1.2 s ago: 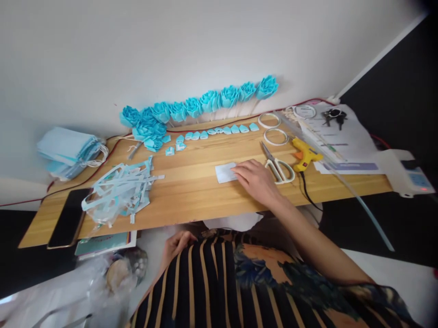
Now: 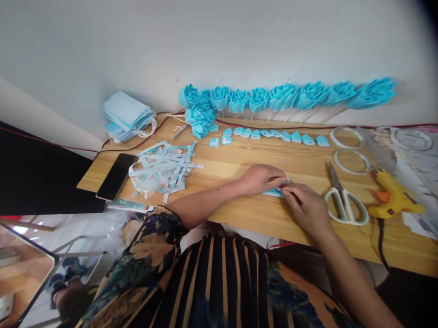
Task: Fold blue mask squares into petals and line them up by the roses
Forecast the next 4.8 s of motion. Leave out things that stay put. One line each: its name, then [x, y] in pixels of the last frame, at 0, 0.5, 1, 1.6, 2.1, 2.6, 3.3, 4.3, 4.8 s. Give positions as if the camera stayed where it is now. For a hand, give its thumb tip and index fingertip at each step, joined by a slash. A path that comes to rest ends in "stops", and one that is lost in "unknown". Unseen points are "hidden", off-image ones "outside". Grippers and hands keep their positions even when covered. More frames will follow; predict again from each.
blue and white mask square: [279, 187] [280, 187] [282, 185] [301, 174] [281, 168] [275, 164] [281, 161] [273, 157] [264, 150]
left hand: [288, 181]/[283, 186] [288, 179]/[285, 185] [273, 177]/[289, 173] [283, 162]/[288, 157] [279, 161]/[278, 143] [279, 161]/[278, 144] [285, 166]/[273, 168] [272, 152]/[268, 156] [267, 144]/[263, 146]
right hand: [285, 193]/[278, 192] [288, 190]/[283, 189] [295, 187]/[287, 183] [306, 173]/[299, 172] [294, 172]/[287, 161] [280, 158]/[277, 161] [297, 146]/[284, 150] [272, 161]/[271, 164] [288, 153]/[282, 150]

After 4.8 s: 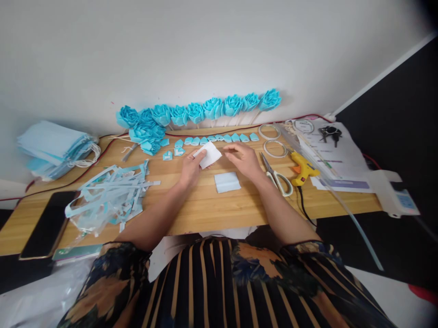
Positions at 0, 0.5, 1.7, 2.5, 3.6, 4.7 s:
blue and white mask square: [209, 155] [212, 157] [214, 153] [219, 153] [215, 154] [212, 151]
left hand: [208, 150]/[208, 152] [212, 153]/[213, 156] [215, 158]/[211, 144] [217, 158]/[216, 164] [213, 155]/[212, 164] [212, 153]/[212, 157]
right hand: [226, 154]/[223, 152] [222, 159]/[219, 159] [222, 158]/[221, 143] [220, 160]/[217, 144] [218, 161]/[215, 146] [223, 159]/[213, 157]

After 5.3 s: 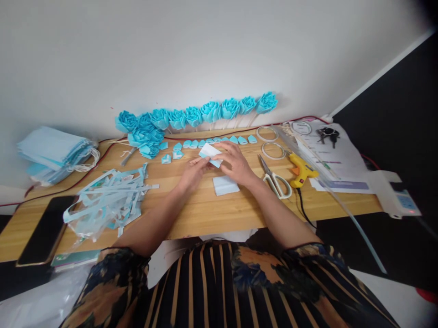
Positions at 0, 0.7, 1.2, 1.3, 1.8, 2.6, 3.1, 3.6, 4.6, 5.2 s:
blue and white mask square: [211, 154] [212, 154] [214, 155] [214, 155] [214, 155] [215, 156] [216, 157] [218, 161] [218, 167] [215, 168]
right hand: [224, 163]/[210, 160] [219, 159]/[220, 159] [220, 159]/[218, 151] [220, 159]/[218, 147] [219, 161]/[216, 145] [216, 164]/[214, 144] [217, 163]/[214, 146] [217, 162]/[215, 155] [223, 162]/[219, 162] [223, 163]/[217, 165]

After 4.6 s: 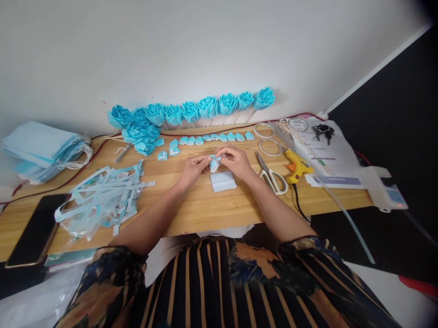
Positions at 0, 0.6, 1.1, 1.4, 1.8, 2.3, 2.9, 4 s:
right hand: [221, 158]/[216, 159] [220, 159]/[214, 161] [215, 156]/[218, 160] [216, 157]/[217, 161] [211, 163]/[214, 164] [216, 155]/[222, 161] stops

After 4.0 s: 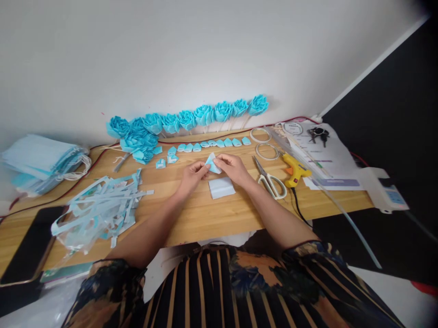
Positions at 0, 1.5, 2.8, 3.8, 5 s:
right hand: [216, 160]/[217, 164] [213, 164]/[216, 163] [212, 166]/[212, 167] [215, 164]/[207, 164] [218, 156]/[216, 164]

